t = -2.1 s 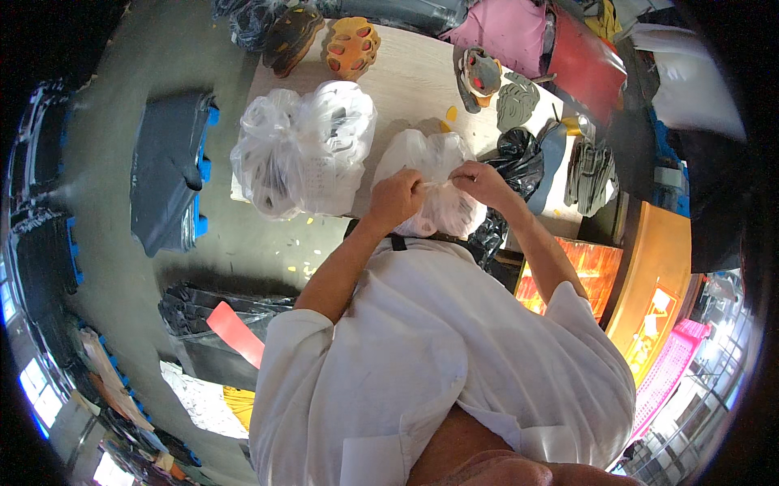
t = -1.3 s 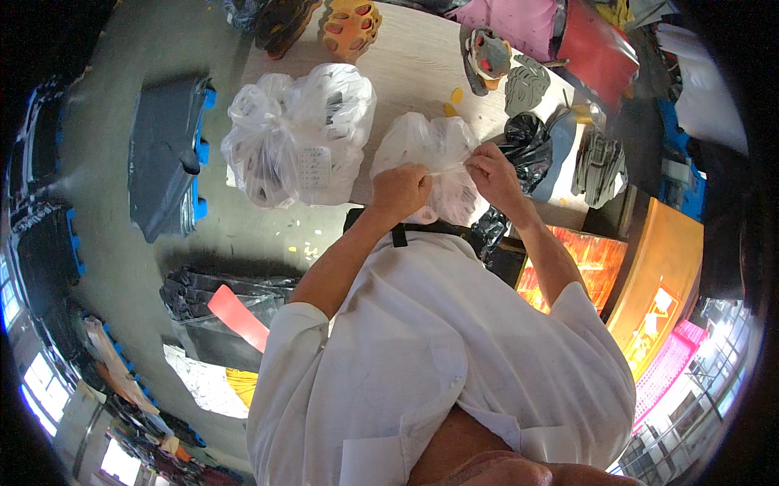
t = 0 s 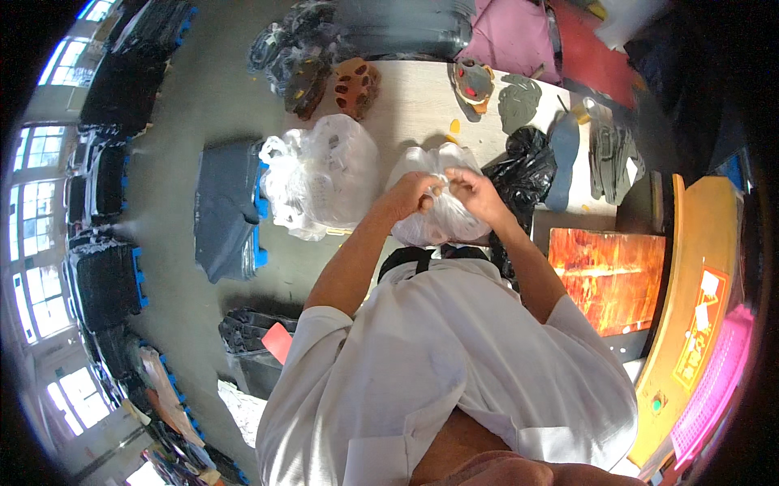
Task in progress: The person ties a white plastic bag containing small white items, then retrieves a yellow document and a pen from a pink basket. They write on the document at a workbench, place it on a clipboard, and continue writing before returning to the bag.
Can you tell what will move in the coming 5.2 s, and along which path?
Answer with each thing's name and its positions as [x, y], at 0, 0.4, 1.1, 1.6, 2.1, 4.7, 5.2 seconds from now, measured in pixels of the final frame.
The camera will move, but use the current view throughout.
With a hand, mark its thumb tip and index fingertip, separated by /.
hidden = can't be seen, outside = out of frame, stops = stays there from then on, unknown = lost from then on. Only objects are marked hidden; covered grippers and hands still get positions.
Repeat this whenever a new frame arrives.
small white plastic bag of cut pieces: [438, 197] [434, 208] [386, 298] [335, 328] [399, 287] [435, 183] [435, 183]
left hand: [442, 184]/[441, 192] [440, 208]/[456, 221] [376, 335]/[373, 343] [345, 359]/[344, 359] [413, 335]/[410, 332] unknown
right hand: [452, 186]/[447, 175] [484, 194]/[481, 187] [414, 260]/[421, 249] [367, 295]/[368, 292] [448, 286]/[433, 283] [537, 386]/[535, 376] unknown

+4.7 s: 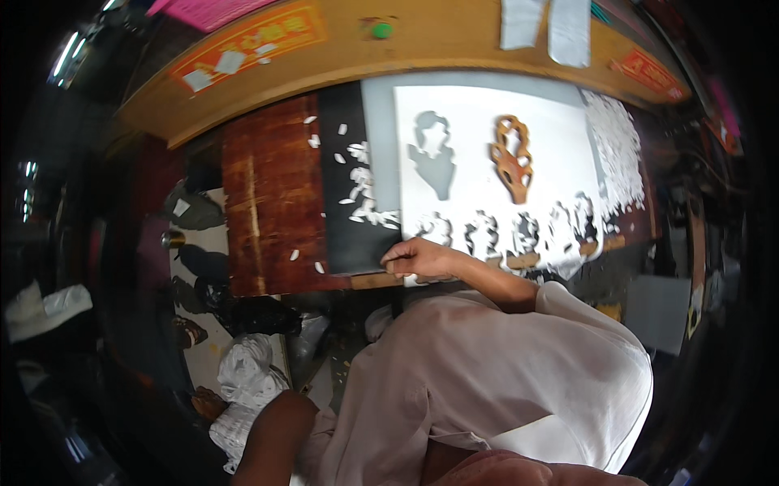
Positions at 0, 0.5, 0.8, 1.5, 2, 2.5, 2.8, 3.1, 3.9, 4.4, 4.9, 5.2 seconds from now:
pink plastic basket: [213, 11] outside outside outside outside outside outside outside hidden hidden outside outside
white label sheet with yellow top strip: hidden hidden hidden outside outside outside outside hidden [334, 225] [306, 260] [314, 233] [313, 231]
right hand: [390, 267]/[385, 265] outside outside outside outside outside outside unknown

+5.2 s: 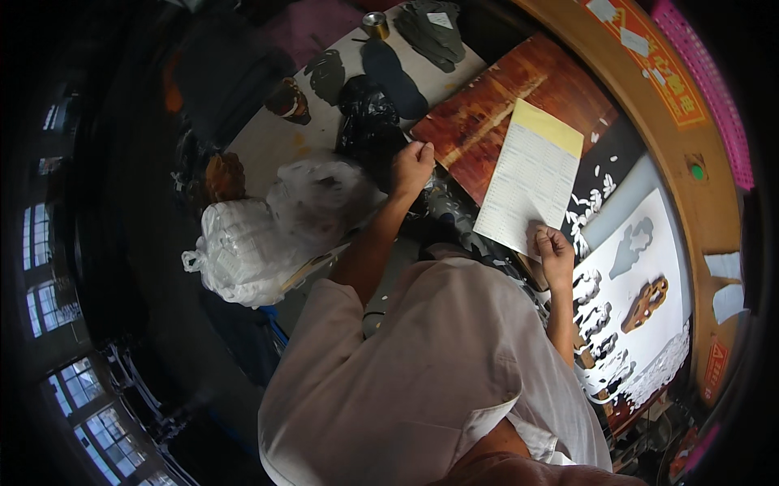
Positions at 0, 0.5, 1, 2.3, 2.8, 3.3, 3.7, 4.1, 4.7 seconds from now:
left hand: [431, 148]/[429, 154] [420, 210]/[416, 220] [398, 287]/[394, 279] [699, 90]/[706, 85] [694, 93]/[703, 91] [696, 92]/[705, 93] [693, 93]/[703, 93] stops
right hand: [540, 233]/[537, 230] [525, 223]/[524, 220] [510, 228]/[505, 221] unknown

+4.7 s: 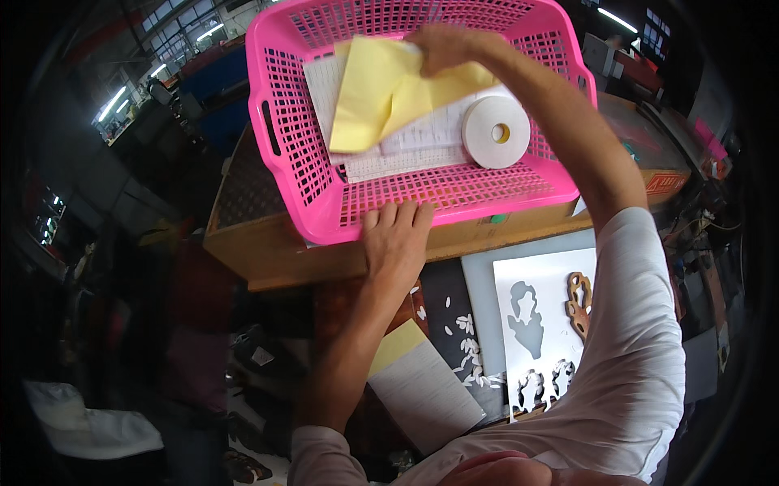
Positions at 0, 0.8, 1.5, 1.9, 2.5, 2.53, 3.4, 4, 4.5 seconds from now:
pink plastic basket: [420, 115] [415, 111] [325, 127] [281, 140] stops
yellow backing paper sheet: [396, 87] [422, 90] hidden hidden hidden hidden hidden hidden hidden
red pen: hidden hidden hidden hidden outside outside outside [474, 438] [498, 390]
left hand: [424, 218]/[427, 208] [403, 141]/[399, 107] outside outside outside outside outside outside/[430, 482] [432, 442]/[425, 410]
right hand: [427, 76]/[405, 56] [443, 51]/[433, 26] [447, 448]/[440, 446] [473, 464]/[470, 462] outside outside outside [483, 445]/[482, 442] [499, 398]/[502, 398]

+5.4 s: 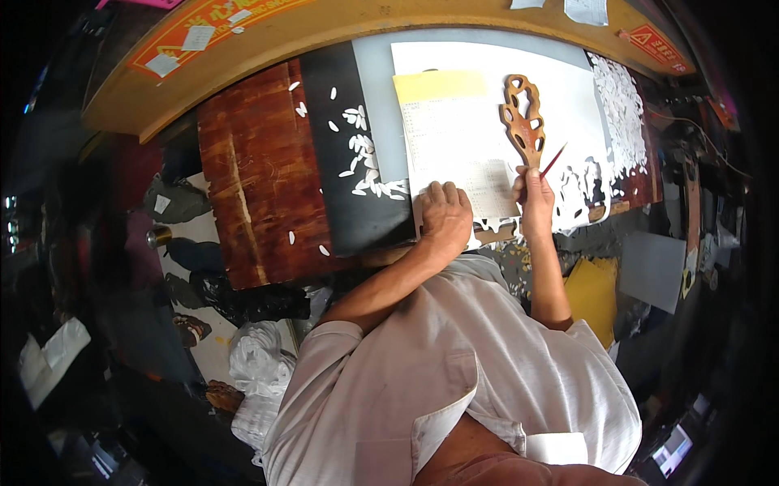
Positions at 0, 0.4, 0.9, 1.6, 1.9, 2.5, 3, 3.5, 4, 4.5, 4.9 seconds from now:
red pen: [551, 163] [526, 135] [484, 140] [526, 162] [535, 129] [525, 115] [535, 116] [504, 111] [494, 102] [479, 104] [488, 101]
orange-brown openwork cutting die: [523, 120] [523, 118] [523, 118] [528, 112] [518, 113] [518, 107] [527, 103] [563, 121] stops
left hand: [457, 212]/[454, 193] [461, 193]/[453, 166] [436, 159]/[421, 130] [431, 151]/[413, 124] [420, 133]/[385, 123] [416, 130]/[385, 120] [407, 121]/[388, 117] [417, 137]/[395, 137] [424, 141]/[401, 137] [420, 143]/[396, 136] [410, 134]/[393, 138]
right hand: [533, 168]/[516, 171] [509, 141]/[488, 143] [477, 129]/[459, 145] [521, 132]/[520, 120] [519, 125]/[540, 111] [503, 119]/[529, 94] [518, 123]/[539, 92] [493, 114]/[506, 89] [480, 104]/[500, 82] [468, 109]/[488, 81] [473, 100]/[492, 80]

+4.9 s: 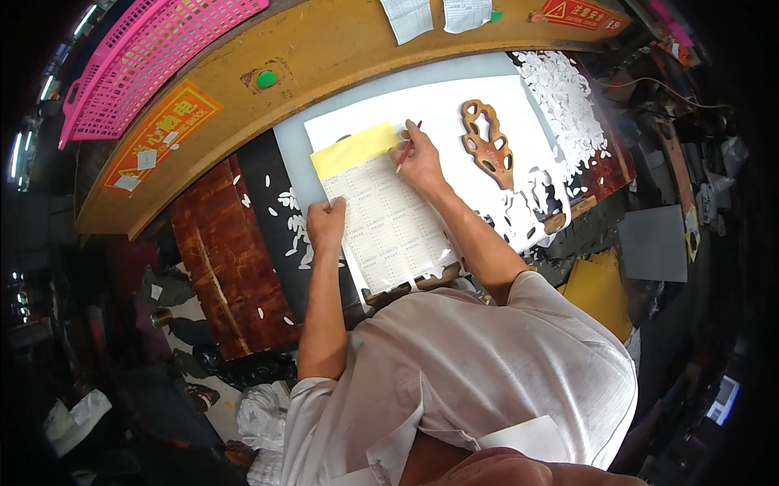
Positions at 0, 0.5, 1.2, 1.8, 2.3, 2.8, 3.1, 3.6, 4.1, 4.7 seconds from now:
white label sheet with yellow top strip: [380, 207] [383, 208] [382, 209] [385, 209] [387, 209] [409, 178] [415, 174] [408, 177] [414, 174] [411, 153]
red pen: [408, 147] [420, 149] [418, 144] [394, 149] [404, 152] [451, 128] [448, 113] [405, 145] [446, 144] [462, 160]
left hand: [343, 200]/[332, 206] [342, 183]/[330, 185] [333, 174]/[309, 164] [336, 167]/[312, 150] [352, 162]/[338, 152] [339, 142]/[317, 132] [381, 187]/[377, 170] [387, 188]/[378, 174] [385, 184]/[372, 166] [412, 225]/[414, 233]
right hand: [392, 151]/[410, 123] [405, 149]/[418, 123] [408, 148]/[412, 122] [390, 148]/[382, 138] [393, 154]/[389, 138] [431, 124]/[431, 116] [439, 111]/[436, 91] [383, 150]/[380, 147] [428, 131]/[430, 121] [451, 167]/[450, 147]

